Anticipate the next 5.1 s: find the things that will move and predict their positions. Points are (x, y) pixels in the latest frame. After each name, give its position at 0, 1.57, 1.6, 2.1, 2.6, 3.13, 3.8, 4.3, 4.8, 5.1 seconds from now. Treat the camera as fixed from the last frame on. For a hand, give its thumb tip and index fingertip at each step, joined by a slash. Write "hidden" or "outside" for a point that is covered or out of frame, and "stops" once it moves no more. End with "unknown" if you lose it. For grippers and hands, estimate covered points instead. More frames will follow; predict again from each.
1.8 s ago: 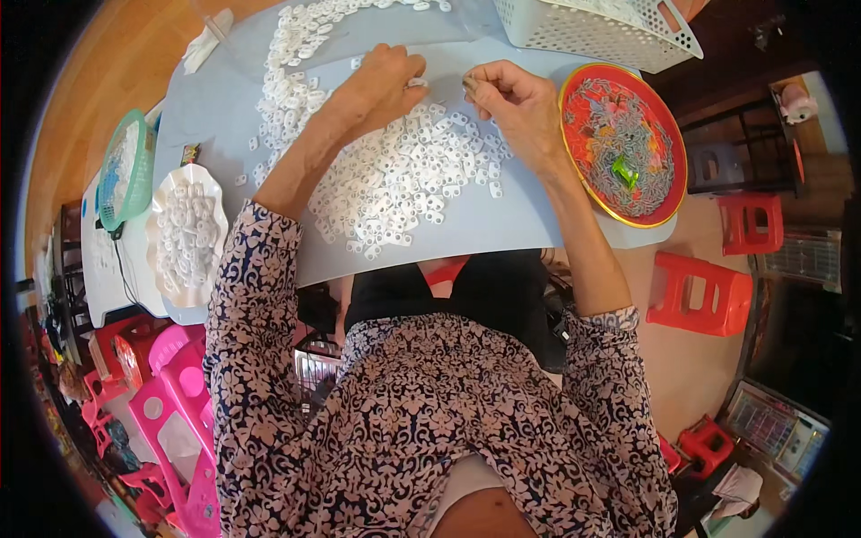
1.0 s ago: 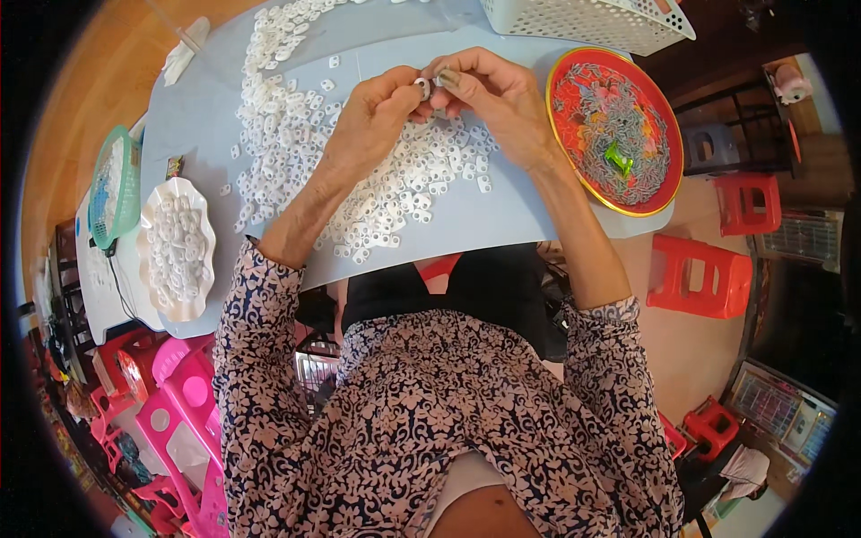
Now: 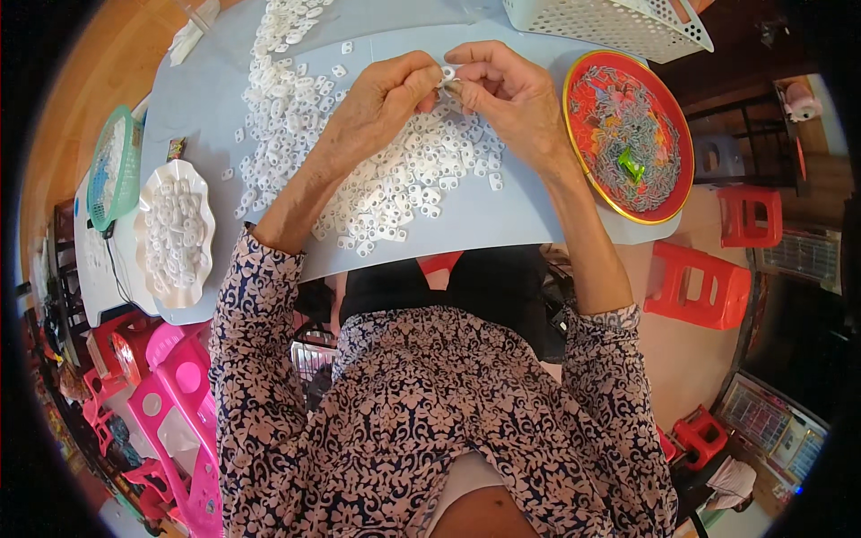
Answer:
left hand: (431, 70)/(433, 93) (431, 72)/(425, 99) (431, 73)/(425, 99) (433, 79)/(427, 100) (432, 76)/(425, 105) (362, 38)/(383, 54) (355, 30)/(377, 48) (318, 9)/(338, 22) (326, 26)/(323, 34) (324, 31)/(321, 39)
right hand: (456, 86)/(449, 62) (442, 103)/(444, 71) (443, 103)/(445, 72) (442, 106)/(455, 87) (458, 85)/(449, 77) outside (501, 61)/(503, 60) (505, 59)/(505, 58) (510, 58)/(507, 54) (507, 62)/(497, 53)

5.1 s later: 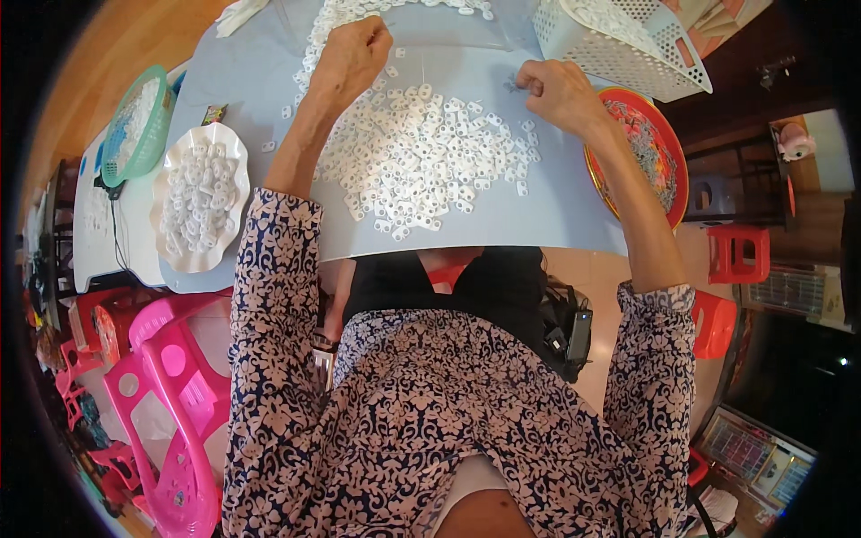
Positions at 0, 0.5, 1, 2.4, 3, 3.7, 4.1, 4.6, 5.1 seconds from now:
small white plastic piece: hidden hidden hidden (472, 65) (475, 68) (474, 76) (476, 73) (479, 76) (489, 74)
left hand: (380, 37)/(374, 44) (402, 55)/(392, 58) (408, 57)/(421, 48) (467, 68)/(470, 68) (472, 69)/(475, 75) (468, 66)/(474, 81) (469, 66)/(475, 82) (471, 68)/(476, 87) (481, 70)/(483, 93)
right hand: (536, 94)/(528, 84) (474, 84)/(468, 79) (485, 80)/(480, 70) (483, 83)/(473, 68) (485, 79)/(476, 74) (491, 74)/(482, 58) (492, 72)/(486, 57) (493, 73)/(484, 59) (500, 73)/(484, 62)

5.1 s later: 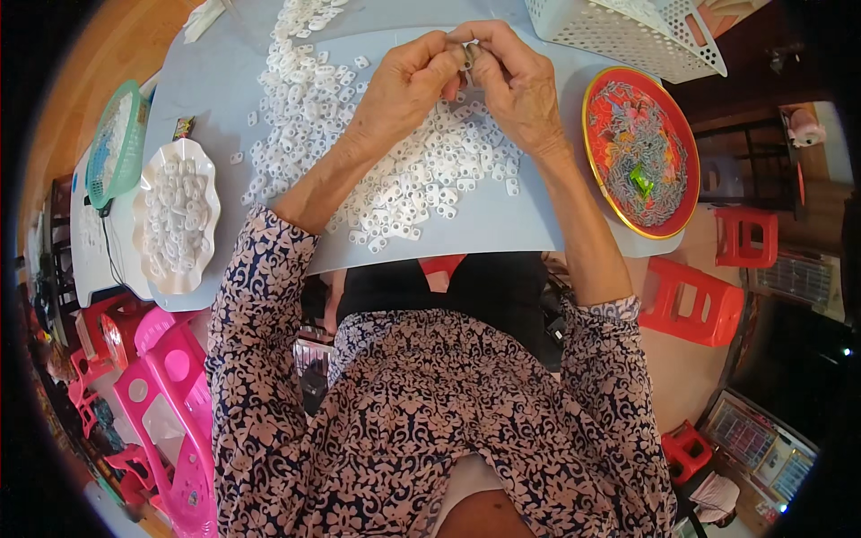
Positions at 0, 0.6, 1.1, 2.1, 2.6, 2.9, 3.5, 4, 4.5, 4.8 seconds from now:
left hand: (458, 53)/(463, 78) (458, 63)/(464, 78) (463, 67)/(471, 71) (446, 49)/(454, 54) (298, 37)/(304, 28) (307, 41)/(317, 31) (356, 44)/(354, 46) (321, 54)/(319, 61) outside/(364, 3) (388, 13)/(385, 15)
right hand: (480, 55)/(461, 43) (475, 51)/(471, 59) (477, 46)/(475, 64) (479, 50)/(476, 53) (482, 53)/(480, 54) (480, 54)/(478, 56) stops

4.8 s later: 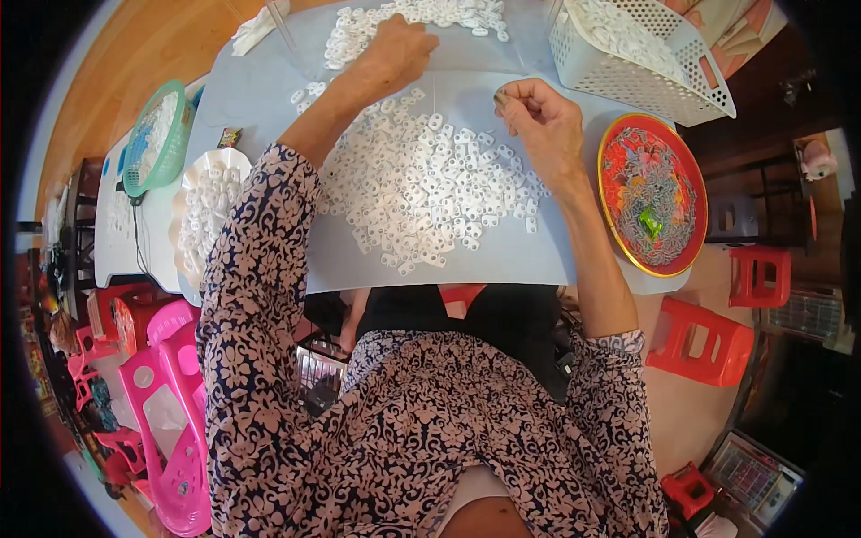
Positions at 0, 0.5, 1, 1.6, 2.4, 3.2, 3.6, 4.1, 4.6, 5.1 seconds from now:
small white plastic piece: hidden hidden hidden hidden (477, 84) (473, 93) (479, 97) (480, 104) stops
left hand: (421, 50)/(419, 52) (403, 29)/(406, 28) (428, 55)/(424, 55) (358, 62)/(362, 56) (470, 88)/(480, 83) (469, 97)/(481, 94) (465, 94)/(481, 92) (450, 83)/(464, 90) (456, 83)/(468, 94) (459, 88)/(467, 105)
right hand: (500, 102)/(499, 102) (507, 104)/(507, 104) (501, 99)/(499, 97) (504, 99)/(502, 96) (507, 89)/(496, 85) (499, 92)/(492, 90) (498, 93)/(489, 84) stops

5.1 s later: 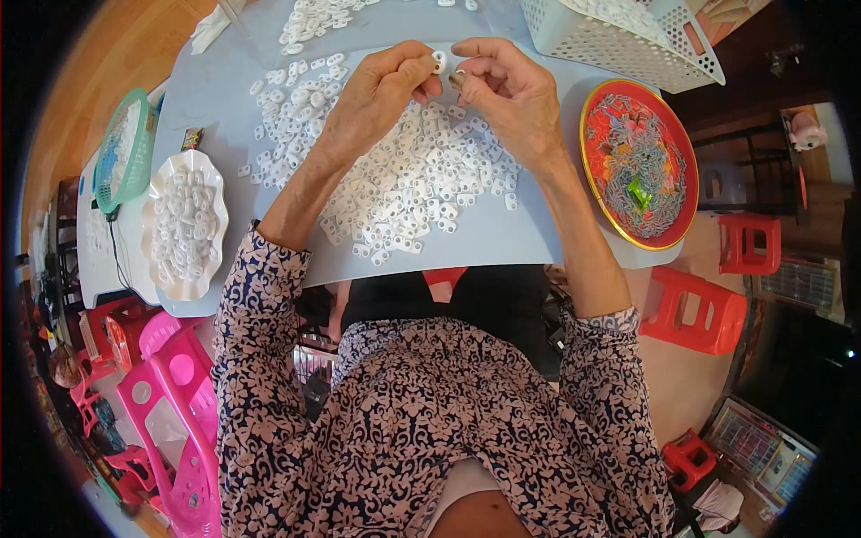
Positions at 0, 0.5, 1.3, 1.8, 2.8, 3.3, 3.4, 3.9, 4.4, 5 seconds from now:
small white plastic piece: (456, 81) (446, 100) (448, 87) (446, 84) (455, 87) (459, 82) (464, 76) (451, 74) hidden hidden
small white plastic piece: (439, 62) (439, 86) (449, 74) (448, 72) (456, 81) (461, 78) (465, 72) (452, 69) hidden hidden
left hand: (427, 61)/(437, 79) (433, 81)/(429, 97) (435, 69)/(425, 95) (433, 67)/(432, 92) (442, 72)/(435, 100) (448, 71)/(447, 100) (447, 68)/(446, 98) (446, 80)/(439, 102) (410, 52)/(421, 87) (382, 51)/(401, 91)
right hand: (464, 82)/(458, 55) (455, 100)/(446, 73) (457, 89)/(451, 67) (442, 99)/(446, 67) (446, 92)/(459, 79) (457, 87)/(455, 82) (463, 81)/(456, 74) (465, 79)/(457, 74) outside (366, 20)/(358, 13)

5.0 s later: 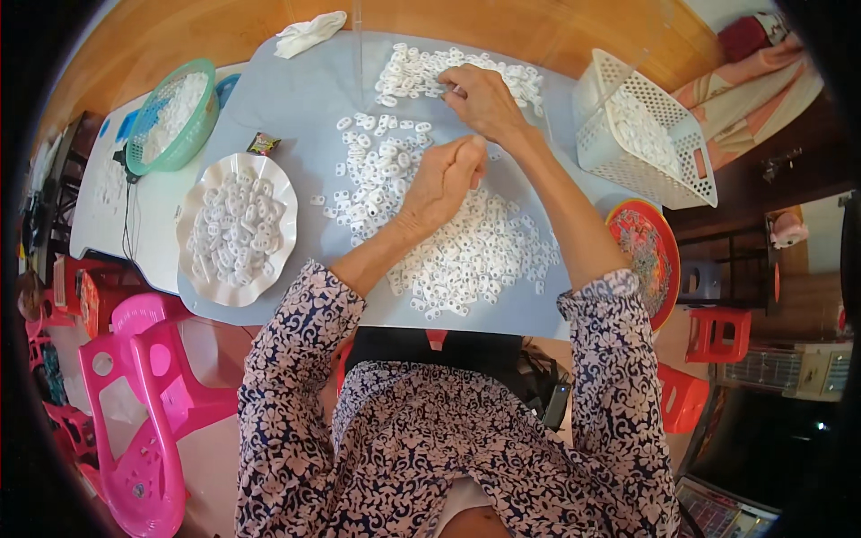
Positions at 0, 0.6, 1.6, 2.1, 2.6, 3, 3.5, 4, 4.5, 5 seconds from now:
small white plastic piece: hidden (458, 111) (483, 153) (485, 160) (487, 154) (484, 155) (486, 158) (480, 163) hidden hidden
left hand: (477, 140)/(477, 176) (458, 129)/(460, 138) (478, 152)/(485, 159) (477, 150)/(487, 157) (481, 157)/(490, 161) (480, 154)/(487, 162) (478, 152)/(484, 171) (475, 149)/(479, 178) (471, 143)/(486, 164) (447, 120)/(458, 129)
right hand: (451, 94)/(444, 84) (471, 117)/(469, 118) (493, 158)/(489, 156) (499, 162)/(493, 157) (499, 156)/(494, 154) (496, 159)/(492, 161) (500, 162)/(492, 152) (496, 168)/(492, 161) (496, 163)/(491, 160) (510, 152)/(504, 145)

